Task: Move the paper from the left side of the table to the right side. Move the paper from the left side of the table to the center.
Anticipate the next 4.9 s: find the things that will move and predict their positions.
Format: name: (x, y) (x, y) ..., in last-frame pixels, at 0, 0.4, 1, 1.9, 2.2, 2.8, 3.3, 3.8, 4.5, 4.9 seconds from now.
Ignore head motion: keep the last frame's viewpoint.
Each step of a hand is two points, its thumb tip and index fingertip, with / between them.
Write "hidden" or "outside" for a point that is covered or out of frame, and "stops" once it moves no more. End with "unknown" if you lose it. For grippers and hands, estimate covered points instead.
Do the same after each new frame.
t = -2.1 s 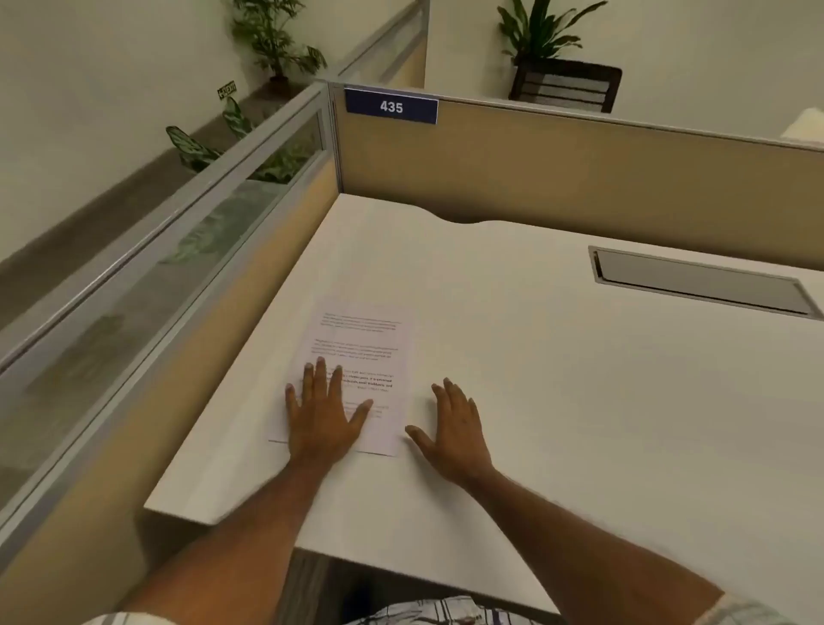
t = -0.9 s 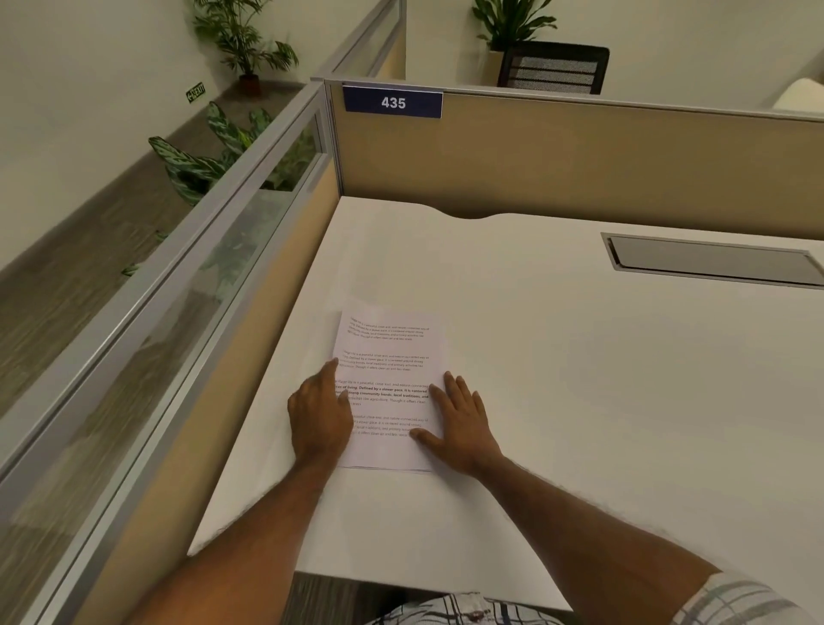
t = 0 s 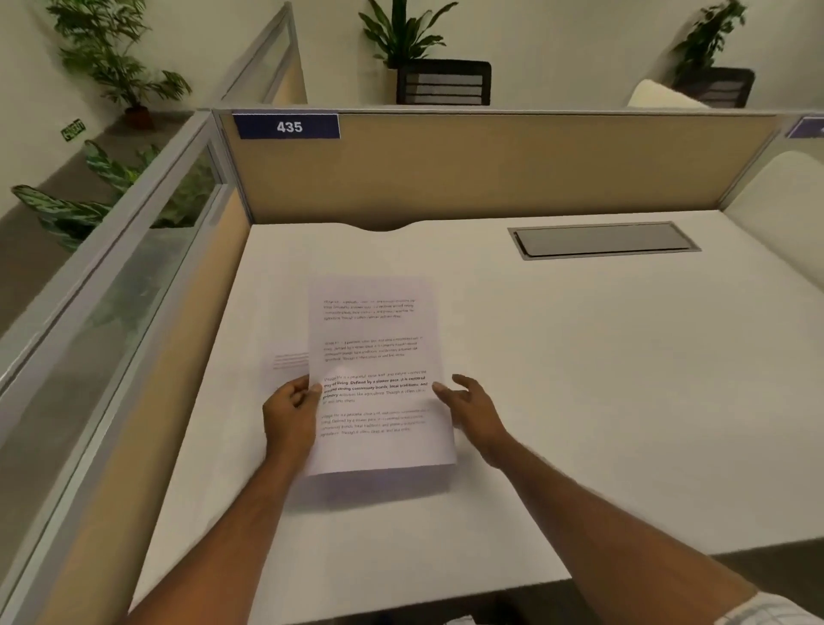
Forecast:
printed white paper sheet: (377, 374) (489, 370) (666, 372) (783, 377) (778, 373) (799, 366) stops
left hand: (318, 387)/(314, 378) (441, 373)/(433, 365) (645, 378)/(627, 368) outside/(773, 378) outside/(778, 376) (784, 390)/(717, 350) (606, 426)/(547, 384) (497, 451)/(443, 414) (313, 429)/(266, 414) (301, 436)/(269, 422)
right hand: (434, 384)/(450, 379) (553, 408)/(552, 404) (758, 405)/(755, 400) outside outside (808, 362)/(794, 347) (636, 405)/(633, 361) (525, 430)/(523, 379) (368, 450)/(374, 394) (365, 457)/(371, 402)

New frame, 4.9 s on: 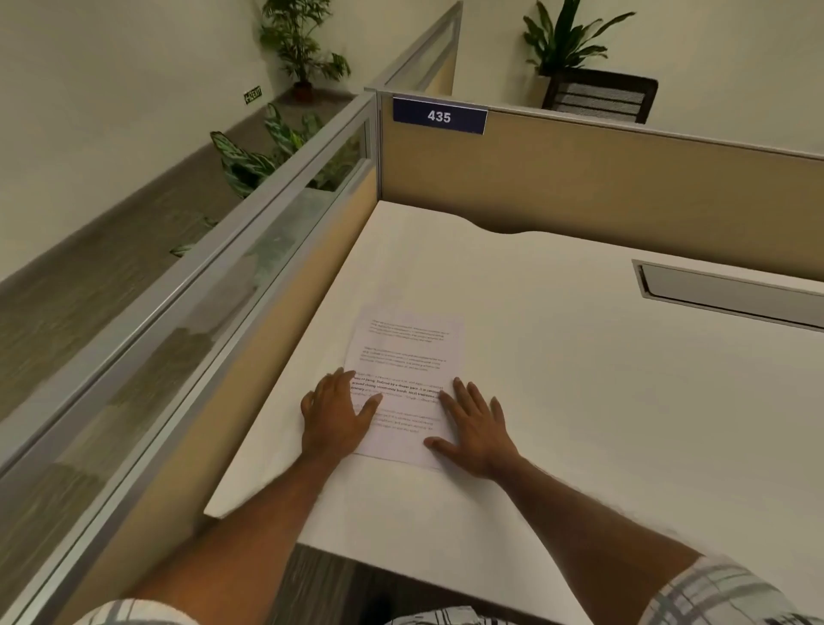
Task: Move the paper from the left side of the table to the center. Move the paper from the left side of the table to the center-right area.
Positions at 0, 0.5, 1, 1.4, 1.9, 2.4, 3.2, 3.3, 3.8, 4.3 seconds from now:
printed white paper sheet: (399, 387) (406, 380) (512, 349) (625, 403) (777, 460) (796, 475) stops
left hand: (377, 396)/(353, 375) (361, 382)/(356, 368) (458, 365)/(460, 361) (577, 408)/(573, 403) (752, 499)/(705, 438) (821, 552)/(750, 479) (732, 489)/(672, 420) (692, 472)/(634, 405) (494, 416)/(466, 364) (385, 402)/(357, 366)
right hand: (427, 436)/(445, 388) (436, 421)/(474, 371) (559, 401)/(558, 425) (698, 474)/(699, 466) outside outside outside/(822, 464) (783, 482)/(781, 441) (565, 426)/(580, 378) (446, 427)/(459, 382)

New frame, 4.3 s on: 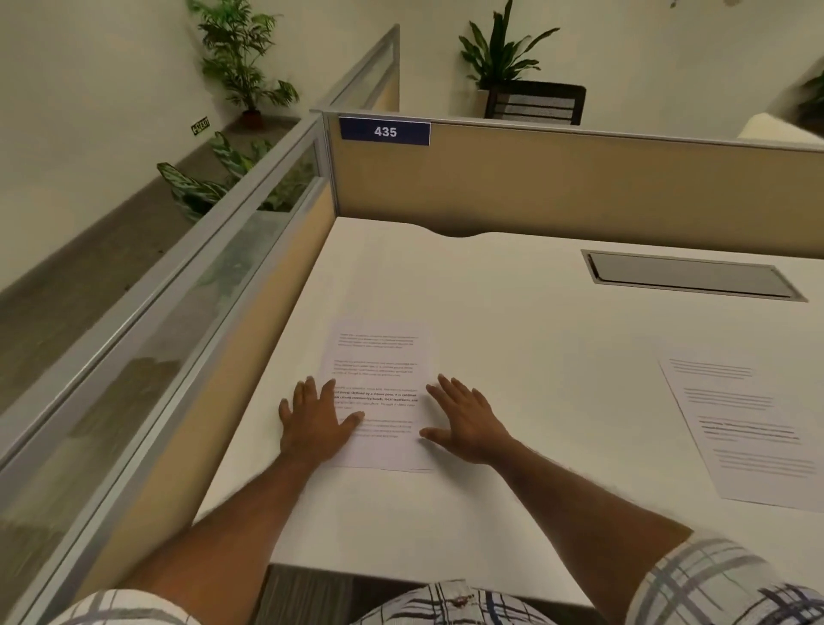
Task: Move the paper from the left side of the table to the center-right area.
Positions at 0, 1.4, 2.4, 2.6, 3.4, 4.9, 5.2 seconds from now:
printed white paper sheet: (375, 393) (375, 393) (374, 393) (378, 391) (533, 407) stops
left hand: (360, 410)/(329, 379) (334, 372)/(313, 364) (329, 387)/(325, 384) (331, 383)/(325, 377) (493, 400)/(477, 377) (648, 437)/(594, 391) (717, 463)/(658, 410)
right hand: (422, 427)/(431, 382) (417, 436)/(424, 392) (416, 436)/(423, 392) (418, 416)/(441, 374) (601, 425)/(608, 410) (703, 450)/(696, 413) (777, 478)/(783, 440)

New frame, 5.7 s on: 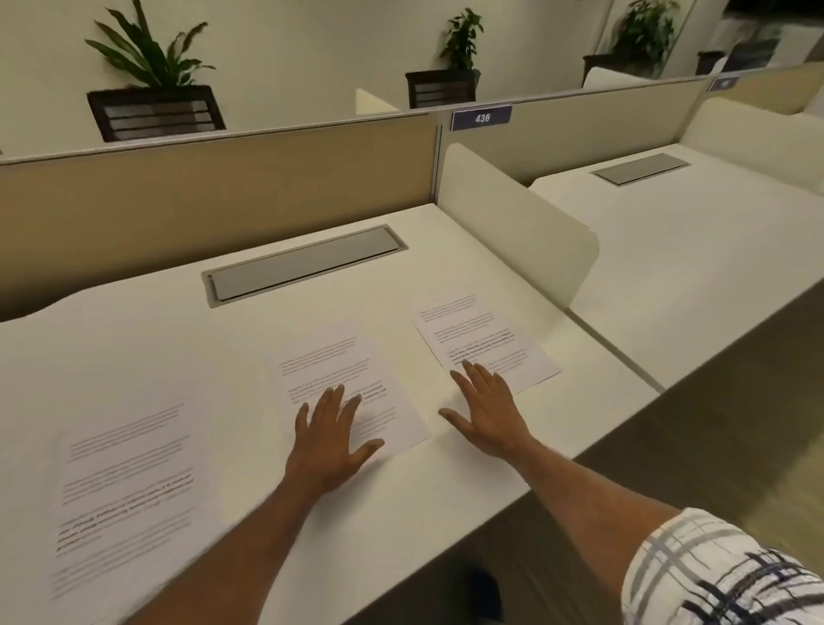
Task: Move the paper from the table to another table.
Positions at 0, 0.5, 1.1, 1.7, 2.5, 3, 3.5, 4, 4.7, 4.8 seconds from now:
printed white paper sheet: (480, 341) (480, 341) (480, 342) (498, 335) (672, 352) outside outside outside outside outside
left hand: (379, 435)/(354, 395) (459, 377)/(423, 353) (458, 343)/(441, 345) (461, 352)/(462, 341) (645, 326)/(643, 329) (812, 321)/(799, 332) outside outside outside outside
right hand: (444, 406)/(455, 368) (508, 353)/(507, 327) (507, 357)/(506, 330) (533, 323)/(544, 316) (715, 381)/(711, 381) outside outside outside outside outside

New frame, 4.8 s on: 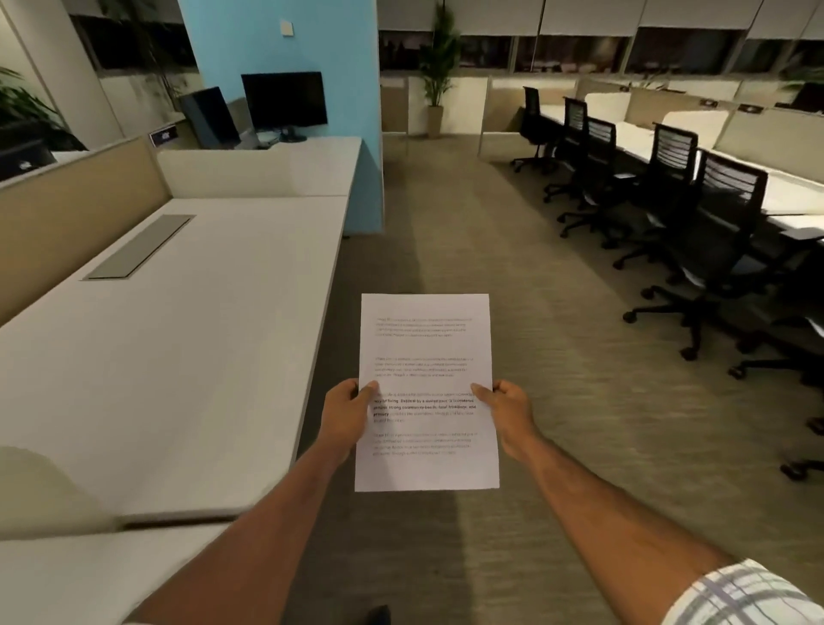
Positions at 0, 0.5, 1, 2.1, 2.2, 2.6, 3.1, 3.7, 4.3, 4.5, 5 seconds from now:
printed white paper sheet: (426, 390) (404, 259) (408, 200) (390, 150) (391, 146) (383, 135) (348, 132) (317, 144) (312, 156) stops
left hand: (373, 383)/(374, 396) (371, 261)/(373, 271) (383, 205)/(384, 213) (374, 155)/(375, 158) (374, 151)/(375, 154) (367, 140)/(368, 143) (335, 138)/(335, 141) (310, 148)/(308, 151) (325, 155)/(309, 162) stops
right hand: (470, 389)/(475, 393) (437, 272)/(440, 275) (432, 211)/(435, 212) (405, 158)/(408, 159) (404, 154)/(407, 155) (394, 140)/(396, 140) (361, 134)/(361, 137) (328, 144)/(327, 143) (318, 153)/(317, 154) stops

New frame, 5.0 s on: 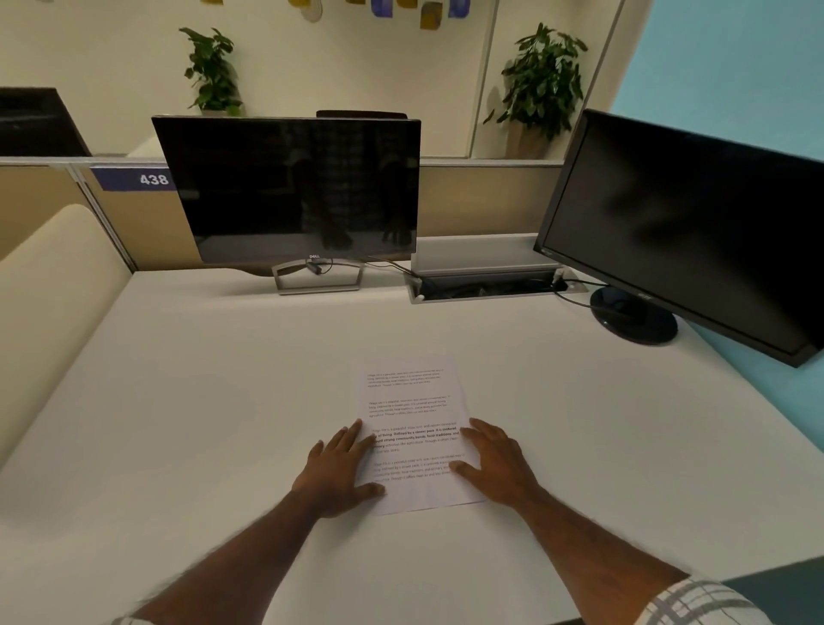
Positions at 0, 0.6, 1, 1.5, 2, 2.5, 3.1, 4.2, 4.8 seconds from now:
left hand: (387, 487)/(371, 432) (289, 455)/(264, 410) (110, 568)/(56, 519) outside unknown
right hand: (453, 460)/(464, 426) (381, 426)/(385, 390) (220, 495)/(224, 426) outside outside unknown

